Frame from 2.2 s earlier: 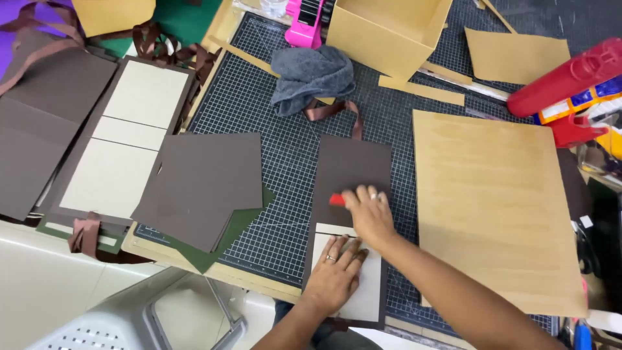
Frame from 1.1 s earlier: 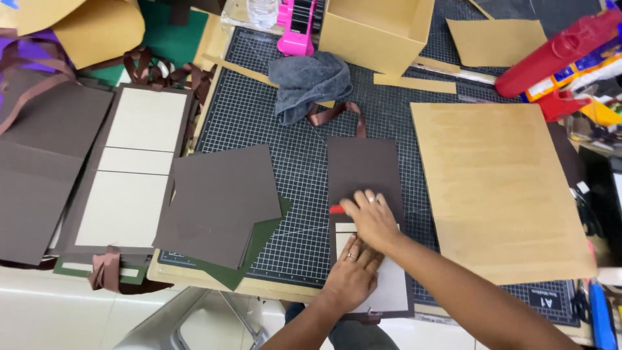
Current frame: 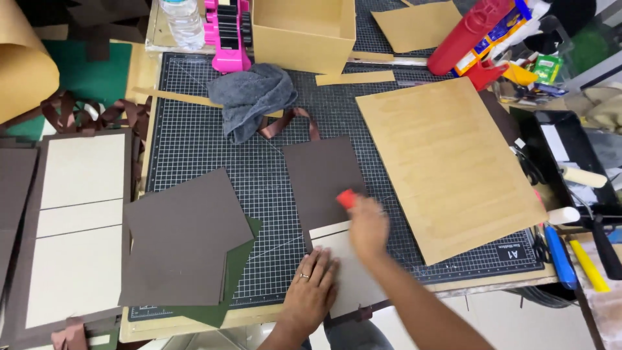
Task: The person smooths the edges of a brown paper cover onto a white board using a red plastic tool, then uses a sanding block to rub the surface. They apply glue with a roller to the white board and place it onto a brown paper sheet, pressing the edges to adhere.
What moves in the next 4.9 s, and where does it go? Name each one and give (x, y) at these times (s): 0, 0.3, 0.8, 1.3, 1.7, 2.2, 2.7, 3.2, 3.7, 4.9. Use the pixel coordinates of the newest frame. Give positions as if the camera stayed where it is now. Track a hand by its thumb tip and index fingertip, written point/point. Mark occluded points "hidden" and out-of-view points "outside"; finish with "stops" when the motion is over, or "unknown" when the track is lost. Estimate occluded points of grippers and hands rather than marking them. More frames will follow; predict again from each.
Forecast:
red plastic scraper: (346, 199) (366, 196) (387, 233) (367, 236) (334, 241) (349, 238) (357, 227) (354, 208) (353, 199) (348, 208)
brown and white cover board with ribbons: (332, 222) (336, 223) (340, 228) (331, 222) (307, 221) (325, 228) (334, 221) (338, 201) (345, 192) (335, 201)
gray cloth: (250, 97) (250, 97) (250, 97) (250, 97) (250, 97) (250, 97) (250, 97) (251, 94) (252, 122) (258, 125)
left hand: (338, 285)/(337, 258) (336, 286)/(336, 260) (325, 260)/(305, 241) (309, 233)/(281, 216) (344, 267)/(304, 212) (302, 235)/(294, 195) (221, 169)/(222, 131) (236, 115)/(244, 115) (324, 193)/(315, 192) (243, 74)/(201, 41)
right hand: (353, 210)/(359, 203) (373, 205)/(378, 199) (385, 226)/(388, 238) (364, 231)/(358, 232) (330, 242)/(320, 227) (350, 245)/(347, 236) (371, 223)/(361, 221) (365, 207)/(352, 198) (355, 201)/(349, 196) (354, 206)/(348, 202)

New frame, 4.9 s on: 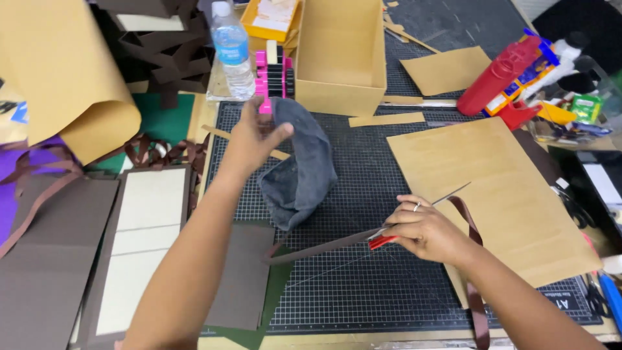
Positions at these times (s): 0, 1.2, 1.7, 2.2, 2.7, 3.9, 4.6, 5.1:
red plastic scraper: (382, 241) (371, 205) (349, 223) (334, 238) (327, 256) (331, 273) (371, 243) (329, 276)
brown and white cover board with ribbons: (369, 234) (356, 235) (353, 233) (354, 229) (358, 236) (366, 242) (365, 250) (367, 235)
gray cloth: (301, 165) (287, 178) stops
left hand: (292, 126)/(260, 100) (317, 287)/(315, 262) (319, 285)/(318, 263) (324, 280)/(325, 276) (327, 288)/(332, 265) (333, 295)/(339, 290) (340, 289)/(343, 258) (337, 289)/(335, 295)
right hand: (387, 240)/(382, 236) (368, 209)/(379, 184) (347, 232)/(348, 200) (335, 249)/(338, 213) (327, 268)/(328, 230) (332, 285)/(332, 244) (370, 250)/(374, 217) (334, 292)/(332, 251)

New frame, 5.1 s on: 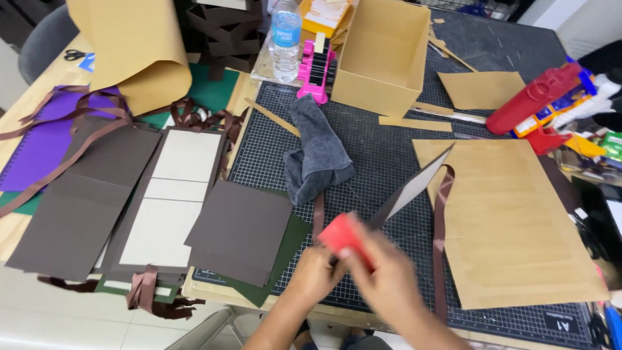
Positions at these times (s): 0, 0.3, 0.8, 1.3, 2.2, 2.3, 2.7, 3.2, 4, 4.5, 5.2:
red plastic scraper: (343, 238) (345, 239) (355, 223) (414, 236) (398, 242) (393, 235) (414, 179) (358, 223) (368, 237) (370, 246) (356, 291)
brown and white cover board with ribbons: (381, 216) (383, 214) (382, 207) (360, 216) (382, 218) (378, 213) (382, 207) (380, 210) (378, 212) (372, 217) (356, 248)
left hand: (345, 260)/(342, 266) (343, 258)/(341, 263) (339, 257)/(344, 234) (318, 221)/(313, 219) (333, 274)/(329, 237) (328, 260)/(331, 238) (335, 258)/(339, 238) (339, 260)/(345, 241) (344, 257)/(348, 239) (323, 266)/(306, 234) (327, 276)/(288, 232)
right hand: (346, 253)/(350, 217) (347, 250)/(351, 219) (355, 233)/(358, 202) (416, 211)/(407, 199) (386, 218)/(387, 215) (381, 213)/(384, 213) (414, 169)/(416, 154) (356, 230)/(350, 205) (365, 247)/(365, 215) (373, 233)/(368, 223) (370, 281)/(370, 267)

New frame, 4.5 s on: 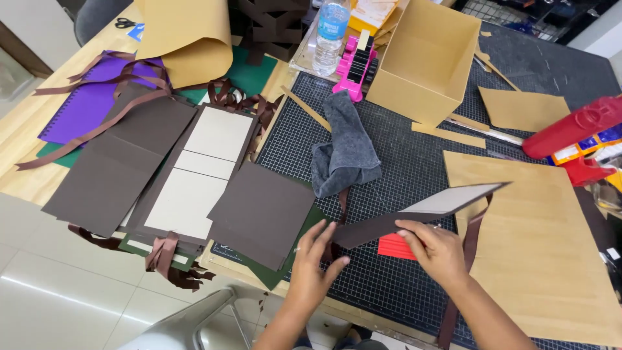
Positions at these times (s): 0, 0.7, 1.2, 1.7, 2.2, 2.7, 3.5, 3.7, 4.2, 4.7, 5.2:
red plastic scraper: (397, 246) (375, 288) (380, 287) (394, 253) (392, 252) (379, 241) (378, 216) (379, 206) (377, 199) (375, 214) (375, 222)
brown and white cover board with ribbons: (403, 218) (384, 245) (383, 241) (386, 238) (386, 236) (375, 231) (379, 234) (379, 226) stops
left hand: (347, 258)/(334, 223) (355, 266)/(320, 218) (343, 256)/(333, 242) (346, 251)/(335, 240) (345, 250)/(333, 239) (337, 246)/(319, 239) (340, 268)/(340, 268) (329, 253)/(317, 261) (353, 249)/(356, 233) (352, 253)/(355, 236) (353, 254)/(356, 235)
right hand: (402, 234)/(398, 222) (390, 281)/(393, 267) (383, 289)/(386, 268) (392, 252)/(396, 255) (390, 248)/(394, 261) (378, 239)/(382, 250) (385, 224)/(383, 210) (380, 210)/(380, 193) (377, 204)/(378, 191) (378, 218)/(376, 208) (377, 226)/(376, 215)

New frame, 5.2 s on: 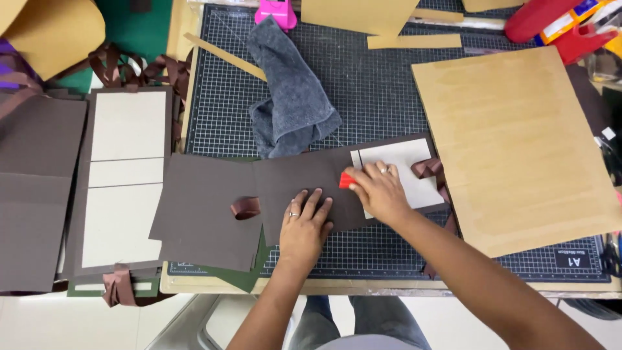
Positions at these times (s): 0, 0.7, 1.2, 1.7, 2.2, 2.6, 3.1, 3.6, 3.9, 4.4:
red plastic scraper: (347, 181) (352, 198) (357, 224) (339, 159) (339, 177) (354, 216) (365, 197) (359, 199) (355, 201) (345, 196)
left hand: (330, 225)/(329, 202) (330, 226)/(329, 201) (329, 225)/(328, 200) (329, 226)/(330, 204) (335, 233)/(325, 203) (333, 236)/(321, 211) (281, 246)/(254, 232) (296, 222)/(292, 224) (304, 223)/(297, 222) (304, 227)/(294, 223)
right hand: (349, 186)/(347, 172) (354, 204)/(351, 190) (362, 226)/(355, 214) (343, 164)/(340, 155) (343, 182)/(341, 170) (356, 220)/(351, 210) (360, 191)/(374, 203) (355, 196)/(364, 198) (353, 199)/(361, 199) (341, 204)/(353, 204)

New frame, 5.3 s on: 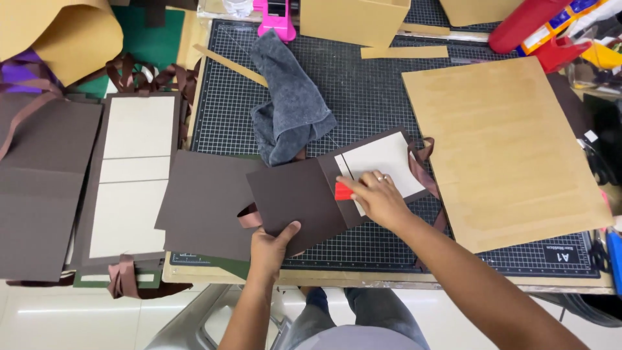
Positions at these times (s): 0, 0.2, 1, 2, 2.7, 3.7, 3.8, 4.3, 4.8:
red plastic scraper: (344, 191) (347, 202) (349, 210) (334, 173) (329, 158) (348, 210) (345, 207) (339, 194) (327, 182)
left hand: (303, 221)/(291, 222) (309, 222)/(297, 223) (301, 221)/(289, 220) (305, 224)/(296, 225) (306, 225)/(296, 229) (308, 230)/(304, 229) (309, 231)/(303, 229) (308, 228)/(306, 231) (307, 228)/(307, 234)
right hand: (354, 193)/(342, 179) (356, 203)/(343, 193) (358, 214)/(346, 205) (349, 173)/(332, 163) (343, 157)/(328, 149) (347, 218)/(357, 221) (346, 215)/(357, 221) (339, 202)/(349, 201) (329, 191)/(338, 191)

